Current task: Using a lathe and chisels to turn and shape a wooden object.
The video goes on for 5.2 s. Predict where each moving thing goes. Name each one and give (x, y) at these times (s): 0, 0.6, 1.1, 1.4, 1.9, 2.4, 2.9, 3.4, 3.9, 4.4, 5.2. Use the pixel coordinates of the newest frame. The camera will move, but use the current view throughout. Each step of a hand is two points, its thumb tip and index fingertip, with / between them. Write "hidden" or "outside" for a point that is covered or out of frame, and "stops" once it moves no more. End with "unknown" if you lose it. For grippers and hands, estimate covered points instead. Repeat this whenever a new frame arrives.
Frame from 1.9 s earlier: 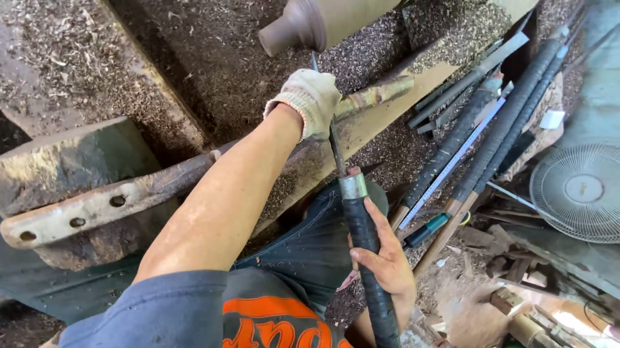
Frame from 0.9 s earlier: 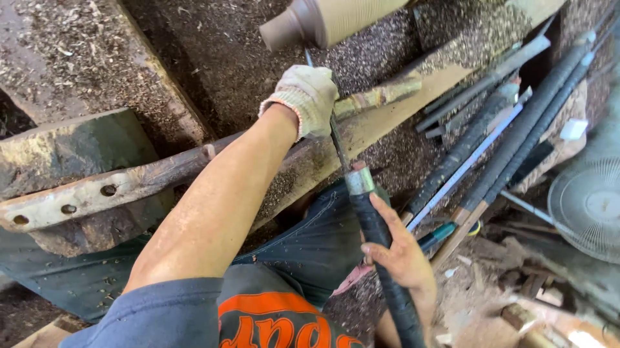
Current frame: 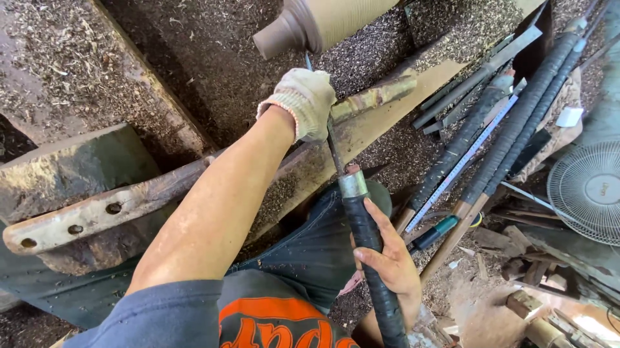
long chisel with black-wrapped handle: (361, 220) (375, 218) (371, 219) (363, 222) (373, 220) (369, 220) (374, 218) (388, 213) (364, 223) (378, 217) (370, 226)
wooden tool-rest bar with holes: (205, 165) (205, 165) (205, 165) (205, 165) (205, 165) (205, 165) (205, 165) (205, 165) (205, 165) (205, 165) (213, 151)
left hand: (316, 125)/(314, 113) (317, 122)/(315, 111) (317, 129)/(315, 109) (314, 126)/(312, 112) (315, 126)/(312, 112) (317, 127)/(312, 113) (316, 127)/(314, 112) (321, 122)/(316, 110) (316, 129)/(314, 111) (319, 127)/(313, 111) (336, 94)/(318, 96)
right hand: (356, 256)/(366, 203) (371, 253)/(375, 199) (362, 254)/(370, 201) (355, 257)/(365, 203) (368, 255)/(373, 202) (365, 257)/(370, 201) (370, 253)/(376, 199) (390, 249)/(389, 193) (360, 259)/(370, 206) (376, 253)/(381, 200) (372, 273)/(381, 200)

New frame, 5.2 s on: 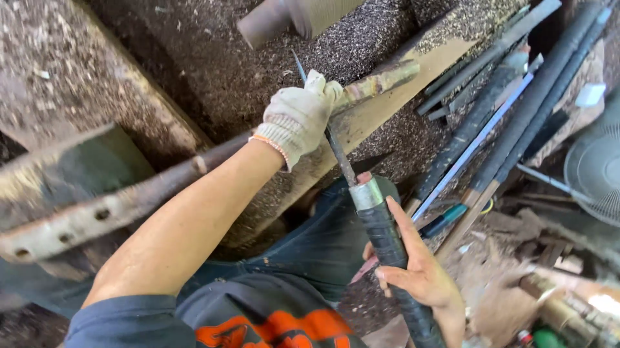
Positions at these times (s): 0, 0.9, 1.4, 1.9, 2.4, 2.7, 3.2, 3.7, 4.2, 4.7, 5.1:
long chisel with black-wrapped handle: (379, 228) (347, 231) (349, 231) (347, 228) (350, 226) (355, 224) (353, 225) (356, 223) (357, 223) (354, 222) (362, 222)
left hand: (338, 88)/(319, 91) (314, 120)/(332, 93) (313, 121)/(331, 91) (315, 114)/(329, 86) (315, 109)/(330, 85) (312, 110)/(326, 86) (315, 123)/(323, 102) (314, 122)/(317, 103) (319, 119)/(322, 105) (312, 123)/(315, 105) (315, 125)/(317, 107)
right hand: (381, 276)/(389, 199) (334, 280)/(364, 208) (337, 279)/(363, 210) (336, 274)/(360, 207) (339, 269)/(363, 204) (346, 265)/(366, 199) (345, 267)/(365, 201) (348, 264)/(365, 202) (348, 264)/(365, 197) (347, 263)/(362, 202) (354, 259)/(367, 198)

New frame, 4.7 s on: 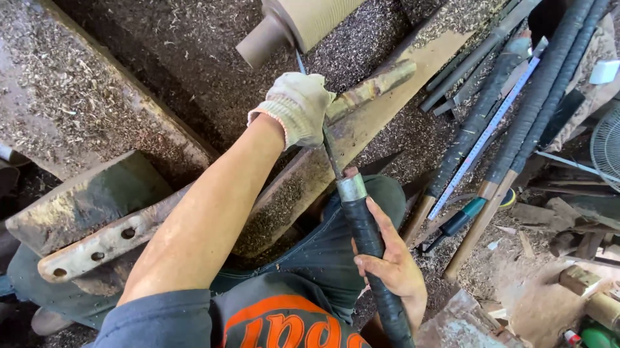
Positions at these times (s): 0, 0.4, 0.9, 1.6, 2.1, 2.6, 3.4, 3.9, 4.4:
long chisel with black-wrapped handle: (361, 222) (369, 222) (362, 221) (363, 222) (363, 220) (366, 219) (373, 216) (373, 216) (402, 203)
right hand: (358, 263)/(370, 202) (365, 260)/(374, 198) (357, 263)/(367, 201) (359, 262)/(368, 201) (358, 261)/(368, 202) (361, 260)/(369, 201) (368, 257)/(373, 198) (367, 257)/(375, 197) (409, 245)/(401, 183)

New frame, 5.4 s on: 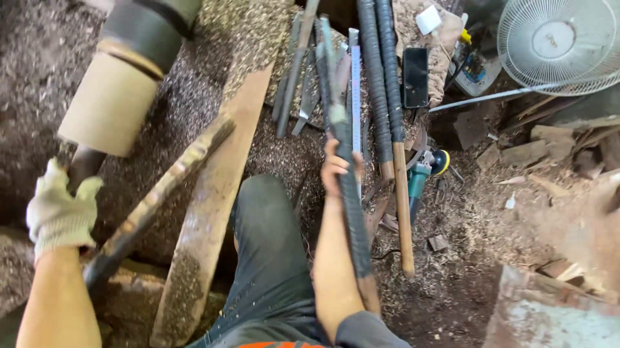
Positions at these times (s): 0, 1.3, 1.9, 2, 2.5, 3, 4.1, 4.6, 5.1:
long chisel with black-wrapped handle: (345, 169) (332, 136) stops
metal measuring rule: (356, 111) (257, 64) (87, 222) (97, 211) (100, 196) (109, 199) stops
left hand: (101, 183)/(59, 167) (97, 300)/(79, 292) (90, 209)/(83, 201) (91, 203)/(84, 194) (83, 188)/(85, 187) (94, 191)/(82, 183) (93, 197)/(92, 200) (92, 196)/(84, 187) (92, 194)/(85, 188)
right hand: (359, 154)/(334, 134) (329, 161)/(326, 150) (181, 123)/(178, 117) (181, 106)/(180, 102) (166, 87)/(165, 77) (171, 89)/(169, 79) (168, 92)/(163, 87) (164, 95)/(165, 96) (165, 95)/(165, 95)

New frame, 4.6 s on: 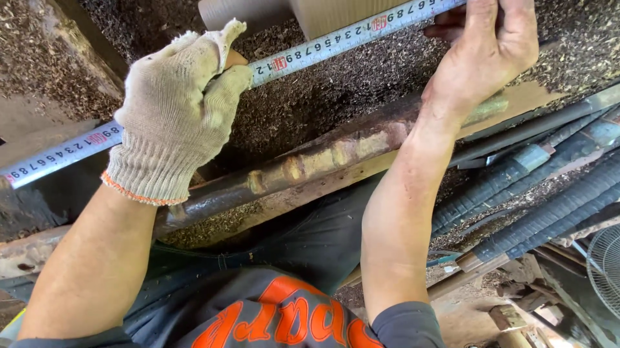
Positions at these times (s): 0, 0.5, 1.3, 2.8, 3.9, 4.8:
metal measuring rule: (242, 77) (243, 75) (293, 97) (157, 74) (137, 62) (578, 278)
wooden tool-rest bar with holes: (199, 205) (199, 205) (199, 205) (199, 205) (199, 205) (188, 172)
left hand: (246, 72)/(241, 37) (248, 68)/(240, 40) (223, 122)/(220, 99) (135, 50)/(136, 29) (125, 45)/(126, 19) (160, 218)/(155, 139)
right hand: outside outside (354, 179)/(356, 167) (234, 72)/(280, 16) (240, 83)/(260, 78) (421, 231)/(471, 249)

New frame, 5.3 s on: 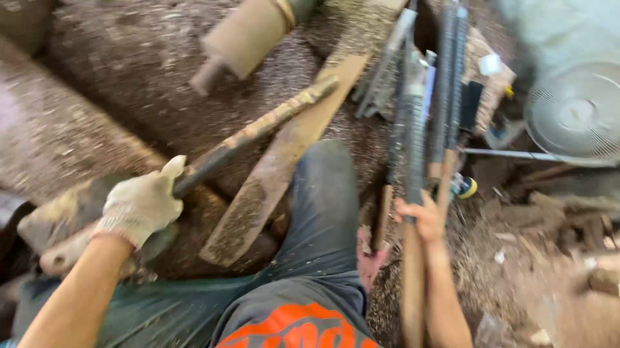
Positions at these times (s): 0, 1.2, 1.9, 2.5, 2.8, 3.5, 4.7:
long chisel with black-wrapped handle: (414, 164) (323, 208) (304, 200) (310, 193) (299, 204) (304, 196) (303, 197)
wooden tool-rest bar with holes: (192, 177) (161, 166) stops
left hand: (178, 203)/(185, 159) (229, 136)/(245, 120) (256, 130)/(258, 122) (252, 134)/(250, 123) (248, 132)/(247, 122) (251, 124)/(247, 117) (252, 133)/(251, 122)
right hand: (406, 208)/(405, 192) (344, 250)/(337, 211) (307, 246)/(320, 195) (316, 236)/(318, 184) (304, 242)/(309, 190) (307, 235)/(307, 186) (305, 238)/(314, 186)

